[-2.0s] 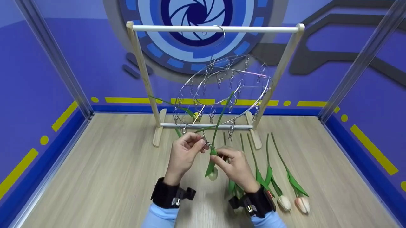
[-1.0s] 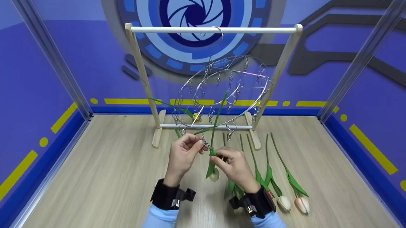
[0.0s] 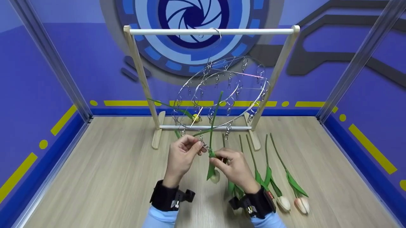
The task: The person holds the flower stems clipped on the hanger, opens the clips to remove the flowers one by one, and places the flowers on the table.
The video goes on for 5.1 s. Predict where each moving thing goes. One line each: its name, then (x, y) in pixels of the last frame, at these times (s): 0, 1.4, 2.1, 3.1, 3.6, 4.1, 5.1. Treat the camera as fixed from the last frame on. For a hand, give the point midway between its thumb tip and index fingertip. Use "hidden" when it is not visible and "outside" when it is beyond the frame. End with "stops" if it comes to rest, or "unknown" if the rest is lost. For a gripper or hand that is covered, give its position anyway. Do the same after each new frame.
white tulip: (211, 149) (213, 150) (217, 151) (232, 145) (244, 142) (249, 141) (236, 154)
round metal clip hanger: (221, 94) (221, 94) (220, 94) (212, 93) (206, 97) stops
left hand: (203, 145) (203, 145) (200, 140) (189, 133) (188, 138) (190, 145) (193, 148)
right hand: (212, 160) (214, 162) (219, 161) (234, 157) (244, 153) (248, 152) (236, 163)

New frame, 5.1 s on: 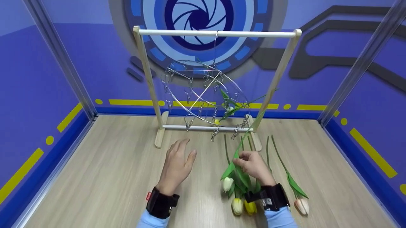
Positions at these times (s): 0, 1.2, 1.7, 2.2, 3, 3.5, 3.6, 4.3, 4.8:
white tulip: (237, 154) (223, 166) (217, 170) (213, 173) stops
right hand: (237, 163) (224, 171) (221, 176) (218, 180) (216, 180) (217, 179) (217, 179) (224, 170) (235, 162)

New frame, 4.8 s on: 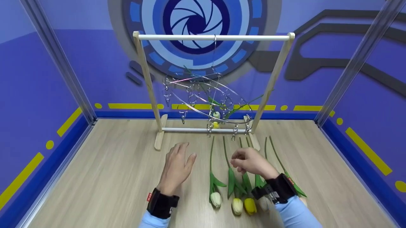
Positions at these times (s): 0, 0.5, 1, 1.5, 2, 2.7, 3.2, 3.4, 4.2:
yellow tulip: (235, 110) (235, 110) (235, 110) (235, 110) (235, 110) (235, 110) (235, 110) (235, 110) (237, 145)
round metal clip hanger: (208, 99) (208, 99) (208, 99) (207, 98) (204, 96) (201, 96) (198, 101) (198, 101) (194, 102)
left hand: (194, 151) (201, 151) (215, 154) (221, 153) (223, 152) (211, 129) (198, 129) (192, 129) (188, 132)
right hand: (234, 163) (252, 142) (259, 116) (248, 123) (238, 128) (230, 134) (244, 130) (245, 133) (234, 142)

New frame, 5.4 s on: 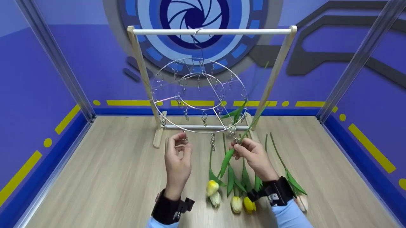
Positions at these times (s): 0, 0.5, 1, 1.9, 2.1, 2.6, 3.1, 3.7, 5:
yellow tulip: (233, 149) (237, 149) (236, 146) (226, 146) (226, 148) (219, 148) (214, 146) (209, 147) (201, 147)
left hand: (190, 141) (208, 147) (220, 148) (221, 146) (222, 148) (225, 151) (221, 149) (219, 147) (215, 157)
right hand: (235, 147) (235, 150) (234, 153) (228, 156) (228, 157) (225, 156) (228, 142) (223, 139) (223, 141)

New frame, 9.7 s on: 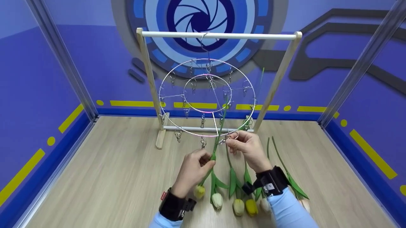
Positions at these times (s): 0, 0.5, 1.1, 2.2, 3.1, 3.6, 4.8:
yellow tulip: (214, 152) (214, 152) (213, 153) (213, 155) (214, 158) (218, 163) (212, 166)
right hand: (230, 143) (231, 142) (231, 141) (233, 137) (243, 138) (253, 144) (251, 151)

